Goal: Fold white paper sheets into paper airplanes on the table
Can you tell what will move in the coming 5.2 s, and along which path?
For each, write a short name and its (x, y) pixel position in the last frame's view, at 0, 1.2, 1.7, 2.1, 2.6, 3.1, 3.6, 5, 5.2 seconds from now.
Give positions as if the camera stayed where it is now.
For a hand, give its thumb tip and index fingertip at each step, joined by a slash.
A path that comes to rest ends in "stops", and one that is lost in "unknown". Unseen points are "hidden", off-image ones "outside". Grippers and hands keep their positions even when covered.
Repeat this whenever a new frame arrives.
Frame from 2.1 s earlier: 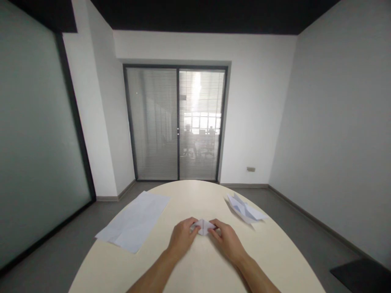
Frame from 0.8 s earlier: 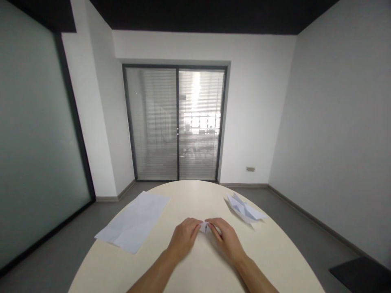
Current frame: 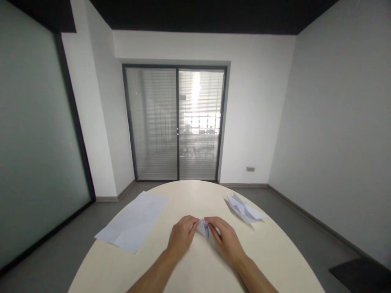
white folded paper boat: (203, 228) (201, 224) (201, 220) (200, 220) (201, 221) (202, 224) (202, 224) (198, 216) (199, 216)
left hand: (197, 222)/(200, 225) (189, 215)/(191, 216) (185, 211)/(185, 214) (184, 211)/(185, 213) (189, 216)/(188, 215) (193, 222)/(194, 220) (198, 225)/(198, 224) (191, 214)/(189, 214) (191, 213)/(190, 215)
right hand: (211, 225)/(204, 221) (219, 221)/(214, 216) (222, 221)/(216, 217) (222, 221)/(216, 219) (211, 227)/(211, 214) (208, 229)/(206, 218) (209, 226)/(206, 227) (212, 223)/(210, 224) (212, 222)/(210, 223)

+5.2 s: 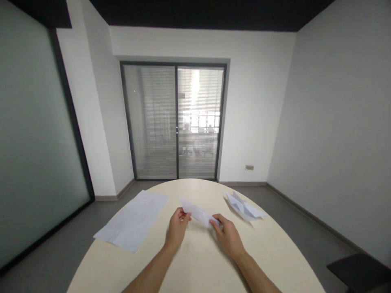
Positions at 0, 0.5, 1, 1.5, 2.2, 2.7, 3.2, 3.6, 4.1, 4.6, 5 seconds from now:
white folded paper boat: (199, 215) (199, 218) (205, 227) (203, 229) (205, 225) (217, 221) (217, 219) (228, 209) stops
left hand: (191, 212)/(189, 213) (188, 214)/(181, 202) (203, 239)/(205, 225) (201, 236)/(201, 223) (197, 231)/(192, 217) (197, 232)/(193, 218) stops
right hand: (212, 220)/(210, 222) (217, 220)/(211, 218) (216, 223)/(212, 219) (205, 237)/(203, 223) (214, 233)/(210, 224) (223, 233)/(227, 224) (228, 225)/(227, 222) (237, 218)/(236, 219) (239, 218)/(238, 218) (235, 214)/(235, 215) (238, 216)/(238, 215)

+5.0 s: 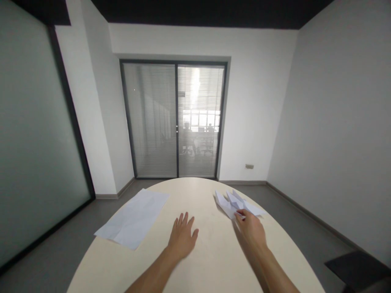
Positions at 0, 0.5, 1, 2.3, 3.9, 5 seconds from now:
white folded paper boat: (228, 208) (228, 207) (229, 207) (227, 207) (201, 222) (202, 220)
flat white paper sheet: (134, 217) (134, 217) (134, 217) (153, 213) (165, 211) (165, 211)
right hand: (238, 214)/(237, 213) (240, 213)/(239, 210) (238, 213)/(236, 212) (238, 211)/(238, 211) (213, 226)/(208, 212) (208, 233)/(205, 215)

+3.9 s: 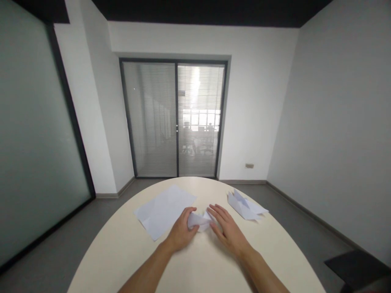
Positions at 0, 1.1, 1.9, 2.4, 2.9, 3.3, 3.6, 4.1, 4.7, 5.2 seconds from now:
white folded paper boat: (201, 221) (203, 218) (206, 212) (206, 210) (199, 209) (200, 211) (201, 211) (204, 213) (205, 220) (206, 224)
right hand: (213, 225)/(208, 210) (208, 232)/(205, 214) (208, 225)/(206, 210) (208, 224)/(206, 209) (207, 225)/(201, 209) (209, 222)/(202, 209) (210, 222)/(202, 212) (211, 226)/(208, 213) (215, 231)/(206, 216) (216, 230)/(207, 219)

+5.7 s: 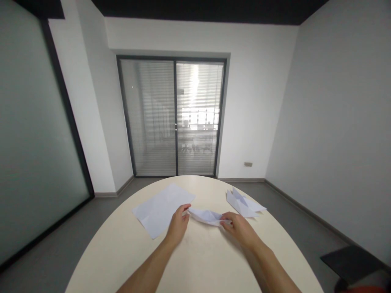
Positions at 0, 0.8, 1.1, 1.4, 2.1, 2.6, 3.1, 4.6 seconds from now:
white folded paper boat: (206, 217) (230, 204) (230, 204) (228, 202) (224, 201) stops
flat white paper sheet: (162, 209) (161, 209) (166, 212) (180, 237) (198, 242) (187, 243) (187, 245) (193, 246)
left hand: (189, 215)/(191, 207) (183, 220)/(179, 209) (190, 222)/(187, 214) (192, 223)/(193, 219) (194, 228)/(194, 215) (195, 229)/(199, 217) (198, 231)/(197, 217) (200, 234)/(203, 219)
right hand: (223, 222)/(220, 222) (236, 209)/(240, 206) (236, 209)/(239, 203) (226, 210)/(224, 204) (202, 236)/(202, 220) (200, 239)/(195, 224) (199, 238)/(196, 221) (201, 230)/(200, 215)

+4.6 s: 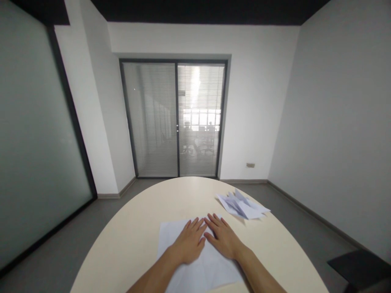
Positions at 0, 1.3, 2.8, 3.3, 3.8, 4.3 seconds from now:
flat white paper sheet: (199, 251) (201, 249) hidden (202, 248) (202, 247) (204, 244)
left hand: (205, 238)/(208, 223) (200, 234)/(199, 221) unknown

